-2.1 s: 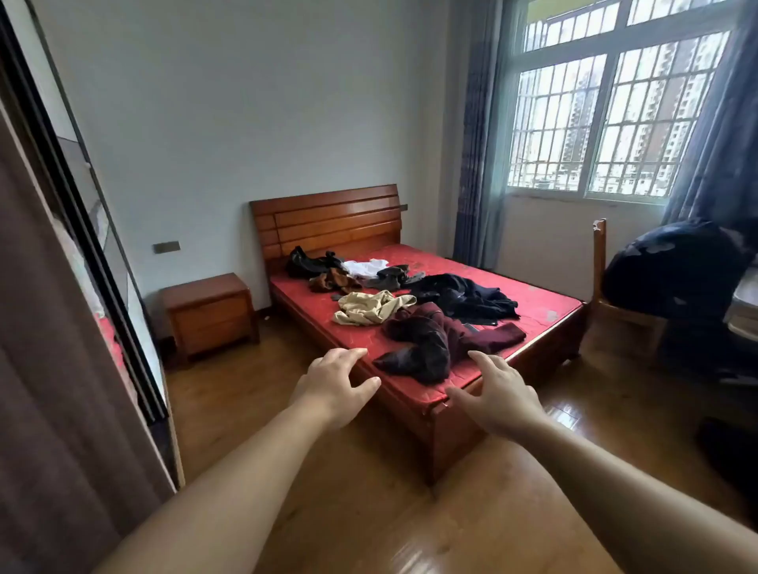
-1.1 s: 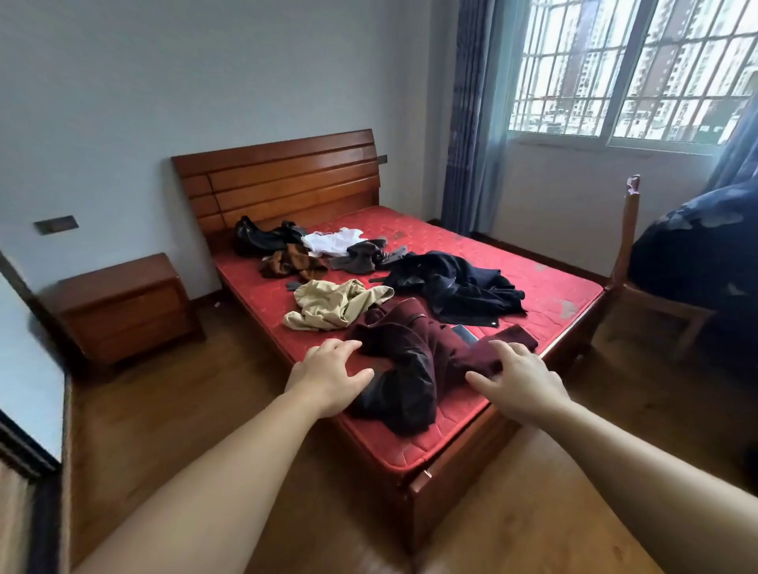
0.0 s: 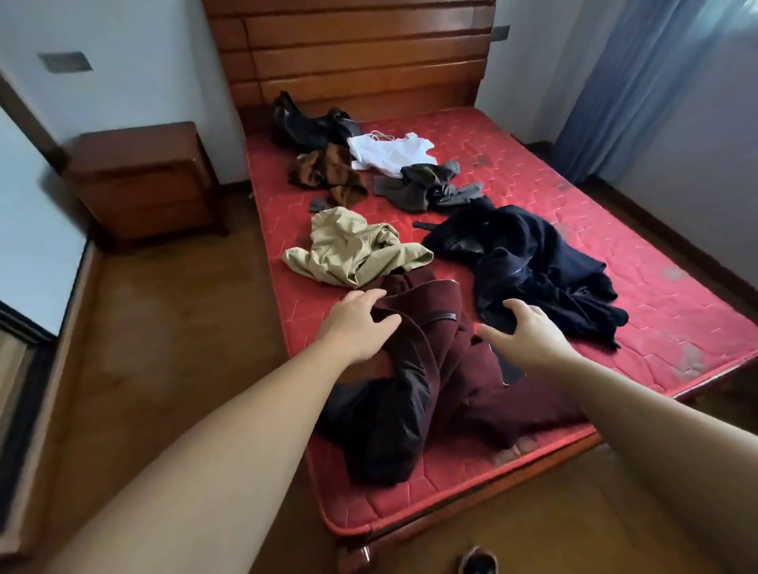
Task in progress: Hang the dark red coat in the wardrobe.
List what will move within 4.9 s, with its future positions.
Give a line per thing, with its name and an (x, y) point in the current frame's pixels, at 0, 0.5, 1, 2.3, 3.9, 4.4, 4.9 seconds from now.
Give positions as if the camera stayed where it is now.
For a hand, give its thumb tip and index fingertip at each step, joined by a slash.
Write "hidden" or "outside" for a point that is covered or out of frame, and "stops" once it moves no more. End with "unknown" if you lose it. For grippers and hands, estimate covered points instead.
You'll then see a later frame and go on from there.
dark red coat: (426, 373) (426, 373) (426, 373) (428, 322) (250, 224) outside outside
left hand: (397, 313)/(385, 289) (404, 333)/(387, 319) (439, 422)/(403, 401) (430, 196)/(401, 216) (100, 92)/(52, 145) unknown
right hand: (475, 325)/(505, 299) (439, 331)/(451, 315) (418, 386)/(428, 354) (460, 269)/(442, 261) (273, 30)/(270, 29) unknown

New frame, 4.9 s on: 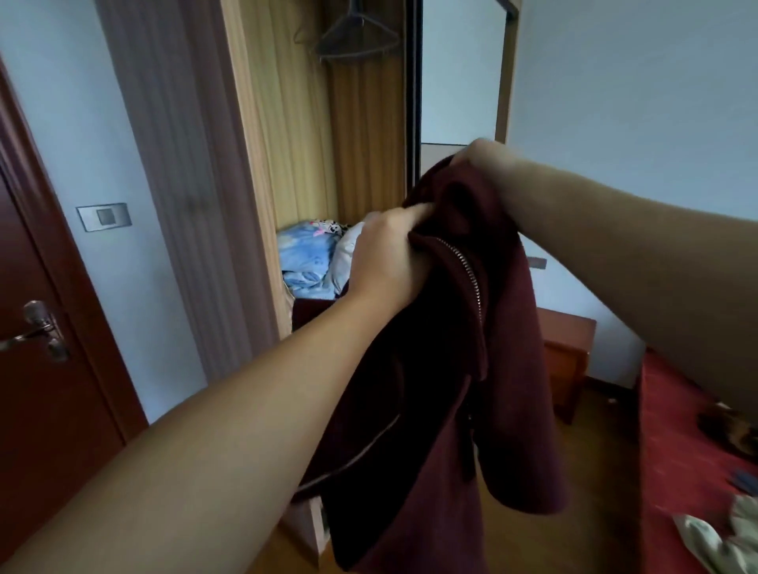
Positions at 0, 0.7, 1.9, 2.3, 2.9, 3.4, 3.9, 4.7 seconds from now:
dark red coat: (438, 379) (374, 274) (359, 206) (333, 173) (293, 134) (247, 93) (243, 92) (251, 95)
left hand: (428, 235)/(447, 228) (343, 169)/(343, 177) (335, 130)/(337, 133) (326, 137)/(304, 121) (274, 110)/(270, 108) (229, 80)/(221, 80) (229, 79)/(215, 77) (239, 88)/(229, 88)
right hand: (444, 171)/(446, 174) (381, 213)/(385, 206) (360, 184)/(361, 189) (321, 97)/(321, 107) (274, 87)/(271, 90) outside outside outside

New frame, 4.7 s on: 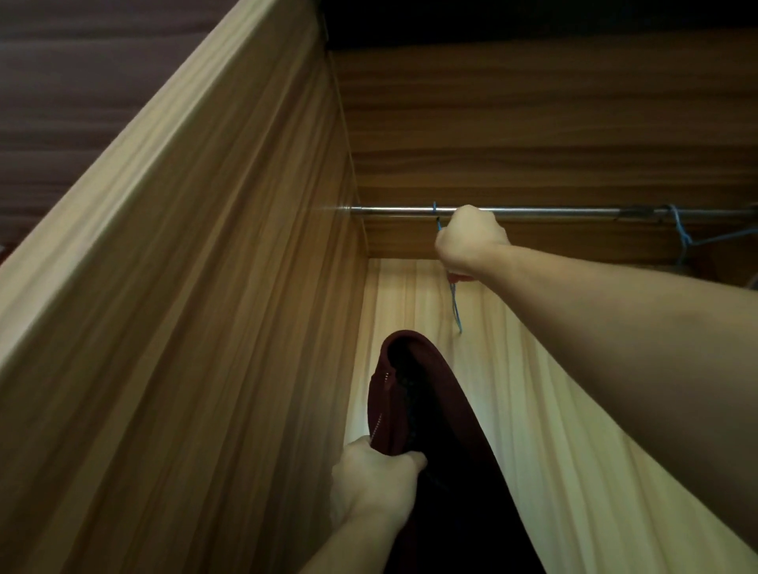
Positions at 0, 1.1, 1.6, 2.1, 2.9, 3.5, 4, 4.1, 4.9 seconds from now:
dark red coat: (441, 473) (475, 420) (461, 423) (457, 436) outside hidden hidden hidden hidden
blue wire hanger: (452, 275) (474, 243) (466, 249) (475, 291) (568, 283) hidden hidden hidden hidden
left hand: (424, 451)/(401, 452) (446, 374)/(423, 375) (441, 368)/(417, 371) (435, 379)/(413, 379) (561, 469)/(514, 460) unknown
right hand: (448, 232)/(450, 243) (485, 202)/(485, 201) (503, 200)/(501, 203) (517, 229)/(509, 238) outside unknown

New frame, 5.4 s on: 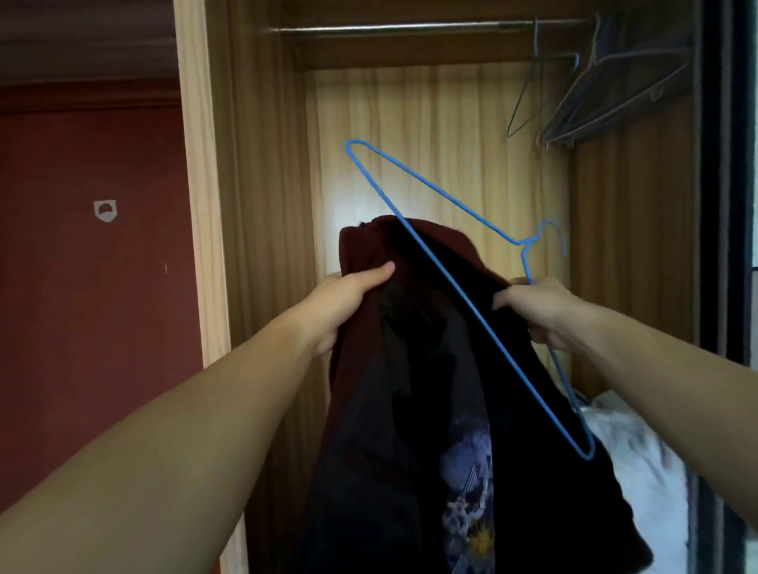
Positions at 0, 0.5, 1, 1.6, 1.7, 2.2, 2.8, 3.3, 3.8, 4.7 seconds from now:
dark red coat: (450, 414) (436, 451) (440, 516) outside outside outside outside outside outside outside
blue wire hanger: (495, 275) (495, 294) (596, 444) outside outside outside (563, 470) (552, 494) (543, 478) (389, 521)
left hand: (398, 270)/(398, 285) (438, 310)/(427, 317) (424, 325)/(423, 328) (515, 349)/(518, 361) (521, 358)/(519, 361) (517, 345)/(529, 344) (454, 395)/(468, 369) (492, 431)/(480, 409) (455, 421)/(443, 401) (259, 511)/(259, 475)
right hand: (492, 308)/(491, 300) (511, 250)/(529, 286) (584, 384)/(610, 405) (649, 489)/(698, 555) (616, 481)/(658, 548) (523, 500)/outside (544, 387)/(580, 439) (574, 488)/(565, 491) outside/(420, 568) (513, 517)/(515, 509)

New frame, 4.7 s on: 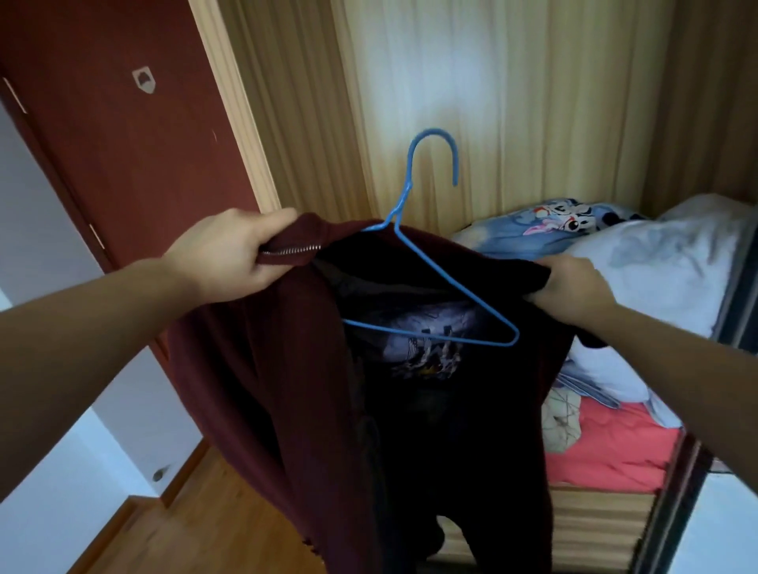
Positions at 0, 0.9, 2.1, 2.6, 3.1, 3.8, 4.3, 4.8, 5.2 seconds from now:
dark red coat: (379, 385) (421, 329) (478, 333) (545, 297) (525, 213) (469, 81) (423, 10) outside outside
blue wire hanger: (400, 270) (400, 178) (454, 196) (483, 63) outside outside outside outside outside
left hand: (298, 255)/(299, 241) (313, 167)/(301, 157) (411, 211)/(398, 225) (593, 129)/(565, 159) outside outside outside outside outside
right hand: (524, 292)/(528, 287) (459, 234)/(488, 163) (421, 139)/(436, 147) (456, 16)/(454, 46) (537, 109)/(585, 113) outside outside outside outside

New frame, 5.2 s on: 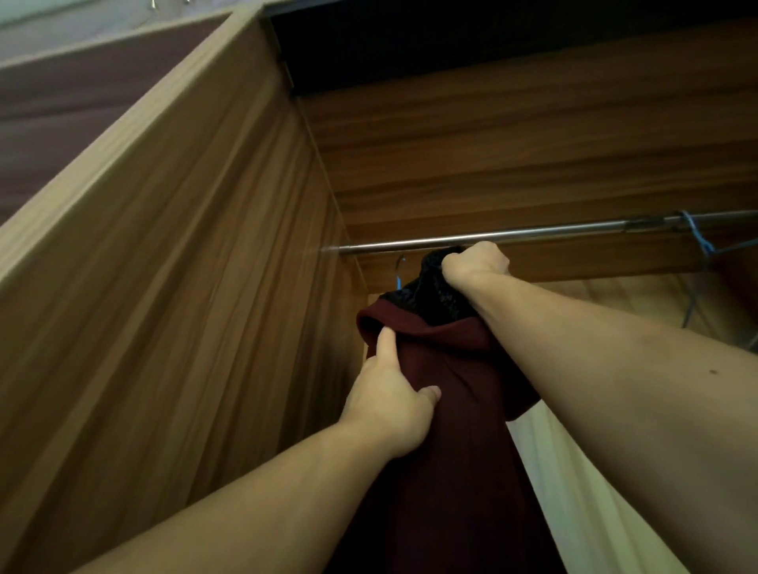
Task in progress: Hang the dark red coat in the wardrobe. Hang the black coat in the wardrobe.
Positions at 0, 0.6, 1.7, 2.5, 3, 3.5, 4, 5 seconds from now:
dark red coat: (444, 432) (430, 427) (367, 539) outside outside hidden hidden hidden
blue wire hanger: (399, 281) (378, 270) (384, 255) (384, 255) hidden hidden hidden hidden
left hand: (437, 381)/(392, 310) (403, 384)/(362, 325) (370, 420)/(295, 345) unknown
right hand: (454, 261)/(465, 264) (427, 242)/(438, 250) (444, 283)/(474, 275) unknown

